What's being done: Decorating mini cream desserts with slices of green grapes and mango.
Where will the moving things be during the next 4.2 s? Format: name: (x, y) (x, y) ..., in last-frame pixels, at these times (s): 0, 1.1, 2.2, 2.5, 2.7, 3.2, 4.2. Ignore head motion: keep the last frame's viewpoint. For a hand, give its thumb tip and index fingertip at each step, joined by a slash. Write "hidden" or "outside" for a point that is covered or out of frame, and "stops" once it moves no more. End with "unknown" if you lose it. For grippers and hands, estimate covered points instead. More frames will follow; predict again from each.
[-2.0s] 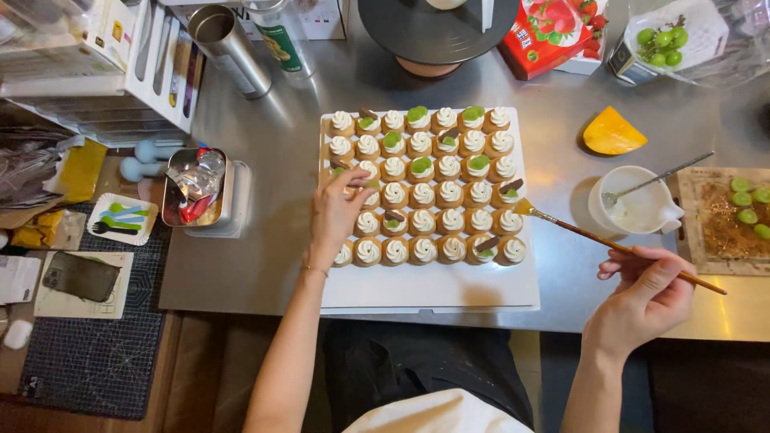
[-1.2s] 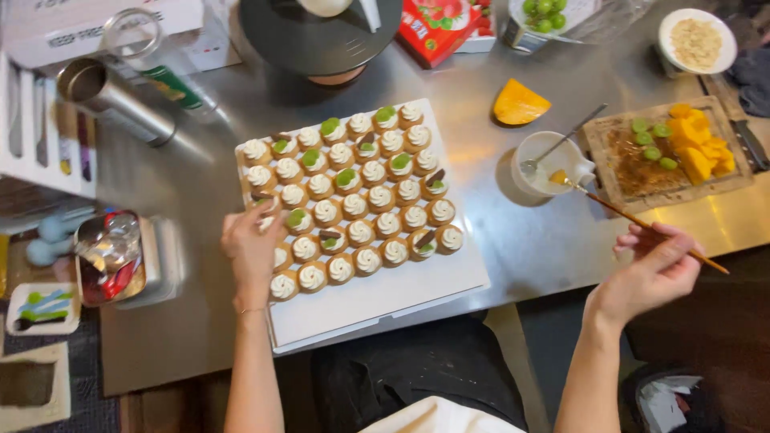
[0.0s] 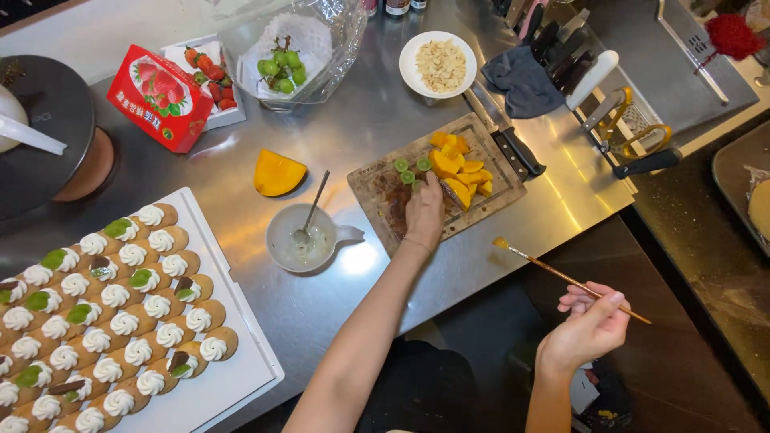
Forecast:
wooden-handled glazing brush: (571, 281) (211, 414) (293, 428) (327, 407) (370, 386) (350, 371) (330, 374)
green grape slice: (420, 183) (167, 392) (125, 324) (119, 328) outside outside (114, 325)
left hand: (435, 194)/(430, 173) (147, 404)/(165, 379) (140, 320)/(133, 311) (134, 323)/(127, 318) outside outside (128, 320)/(116, 311)
right hand: (618, 292)/(591, 287) (218, 431)/(237, 408) outside/(313, 428) (348, 432)/(346, 407) (395, 407)/(386, 395) (383, 390)/(371, 378) (359, 392)/(349, 382)

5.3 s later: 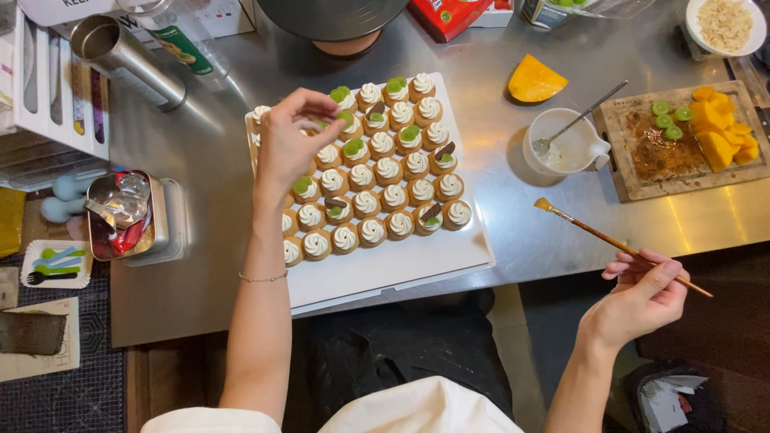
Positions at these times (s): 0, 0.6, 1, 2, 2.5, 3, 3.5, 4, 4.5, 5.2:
wooden-handled glazing brush: (623, 248) (625, 254) (632, 251) outside outside (686, 187) (554, 255) (530, 292) (553, 296) (595, 297)
green grape slice: (345, 118) (401, 183) (397, 187) stops
green grape slice: hidden hidden hidden (646, 110) (688, 129) (565, 170) (458, 241) (441, 268) (391, 193) (395, 190)
left hand: (343, 121)/(336, 106) (398, 187)/(397, 181) (393, 190)/(390, 185) (638, 116)/(651, 105) (684, 135)/(681, 123) (556, 177)/(549, 163) (450, 247)/(448, 233) (431, 271)/(433, 257) (393, 198)/(388, 188) (380, 198)/(372, 181)
right hand: (673, 266)/(640, 259) (679, 271)/(645, 265) (683, 268)/(650, 262) outside outside (740, 189)/(702, 189) (590, 255)/(572, 251) (566, 297)/(547, 292) (596, 309)/(575, 298) (643, 312)/(615, 301)

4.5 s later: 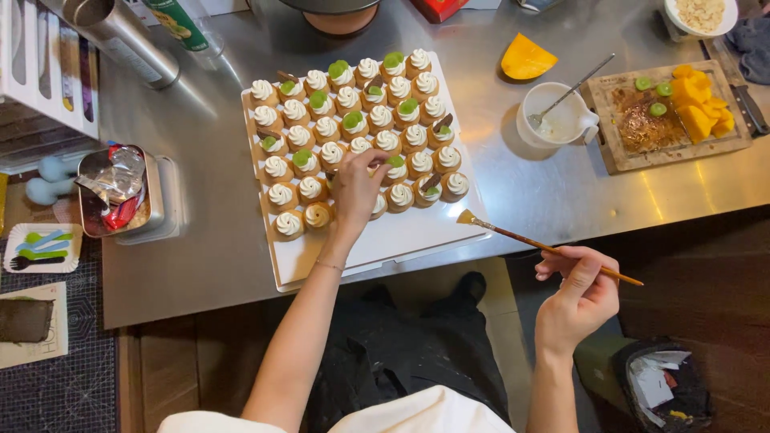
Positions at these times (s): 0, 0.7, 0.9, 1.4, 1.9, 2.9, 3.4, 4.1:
wooden-handled glazing brush: (550, 249) (590, 252) (653, 259) outside outside (454, 271) (479, 281) (462, 264)
green grape slice: (642, 83) (642, 83) (642, 83) (644, 90) (670, 106) (366, 264) (276, 208) (256, 179)
left hand: (391, 167)/(385, 157) (378, 166)/(370, 149) (450, 134)/(443, 110) (638, 100)/(635, 88) (664, 110)/(658, 104) (359, 268)/(364, 254) (272, 211)/(267, 198) (251, 181)/(244, 171)
right hand: (592, 257)/(571, 251) (636, 261)/(609, 256) (709, 279)/(675, 270) outside outside (486, 273)/(471, 271) (510, 286)/(494, 281) (506, 275)/(483, 270)

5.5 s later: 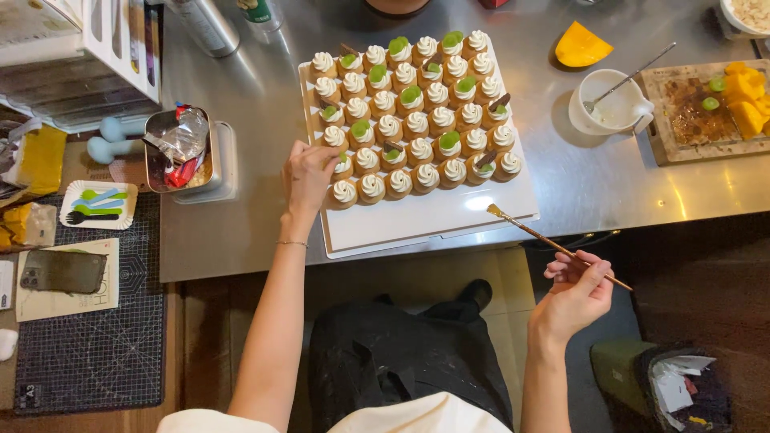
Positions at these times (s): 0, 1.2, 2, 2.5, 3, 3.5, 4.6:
wooden-handled glazing brush: (559, 248) outside (737, 178) (571, 191) (605, 205) (693, 204) (677, 101)
green grape slice: (710, 103) (716, 112) (588, 173) (340, 165) (343, 162) (344, 154) (344, 154)
left hand: (339, 160)/(339, 150) (693, 126)/(691, 106) (568, 180)/(566, 173) (333, 173)/(327, 164) (338, 169)/(333, 160) (297, 148)/(284, 134) outside
right hand: (607, 263)/(580, 256) outside (762, 182)/(727, 184) (609, 194)/(582, 195) (650, 212)/(619, 212) (741, 234)/(702, 228) outside

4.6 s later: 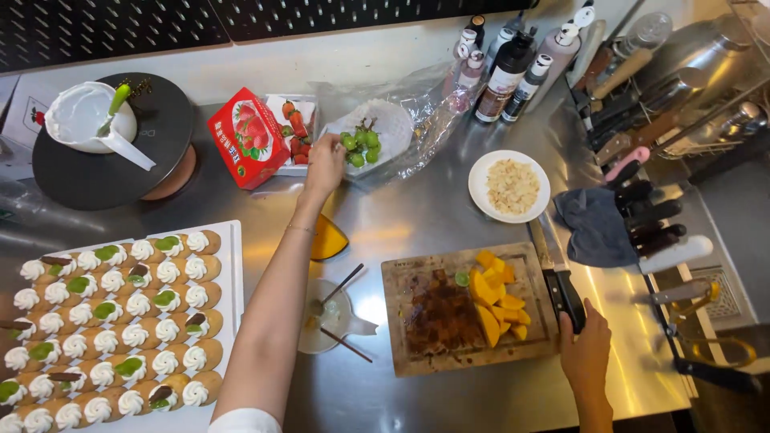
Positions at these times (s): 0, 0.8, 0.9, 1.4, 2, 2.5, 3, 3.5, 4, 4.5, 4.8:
large black-handled knife: (562, 273) (559, 273) (564, 276) (608, 313) (468, 312) (446, 338) (438, 332) (429, 319) (445, 346) (580, 328) (565, 326)
green grape: (346, 142) (328, 143) (325, 141) (327, 131) (429, 293) (419, 295) (417, 295) (419, 294) (409, 290) (395, 274) (387, 264)
left hand: (343, 148)/(339, 140) (332, 146)/(323, 139) (330, 142)/(322, 136) (331, 137)/(324, 124) (425, 304)/(414, 283) (414, 308)/(413, 291) (413, 307)/(414, 290) (413, 306)/(413, 292) (414, 298)/(406, 285) (406, 266)/(402, 258) (430, 311)/(426, 301)
right hand: (568, 315)/(591, 301) (570, 328)/(584, 320) (573, 334)/(587, 325) (574, 371)/(579, 365) (488, 366)/(482, 372) (468, 382)/(478, 389) (456, 369)/(469, 379) (445, 352)/(460, 361) (456, 376)/(472, 379) (578, 360)/(604, 365) (574, 354)/(600, 349)

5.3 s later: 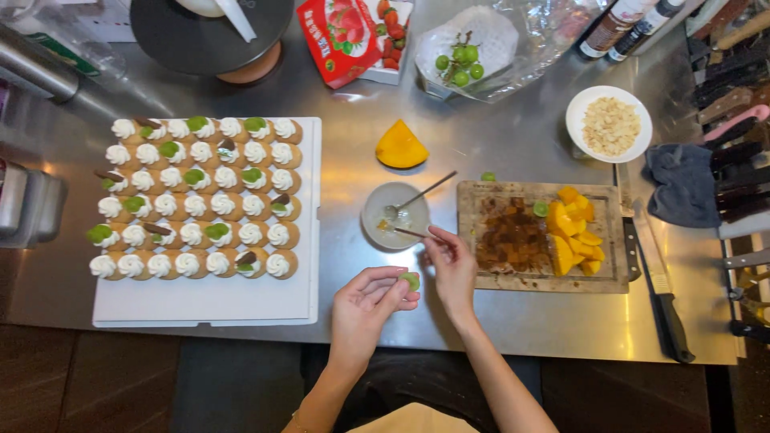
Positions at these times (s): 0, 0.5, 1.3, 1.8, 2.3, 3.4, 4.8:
wooden-handled glazing brush: (413, 233) (374, 278) (225, 346) (262, 347) (320, 341) (368, 349) (433, 328)
green grape slice: (540, 208) (540, 208) (540, 208) (540, 208) (540, 208) (540, 208) (356, 271)
green grape slice: (409, 281) (241, 280) (187, 325) (172, 317) (83, 253) (122, 260) (122, 260)
left hand: (405, 285)/(407, 271) (238, 284)/(255, 271) (188, 328)/(201, 314) (169, 321)/(184, 306) (85, 258)/(81, 246) (83, 255)/(73, 239) (346, 278)/(354, 257)
right hand: (426, 247)/(435, 225) (441, 289)/(421, 295) (266, 342)/(274, 338) (312, 355)/(307, 349) (375, 370)/(361, 361) (426, 392)/(409, 376) (488, 355)/(476, 329)

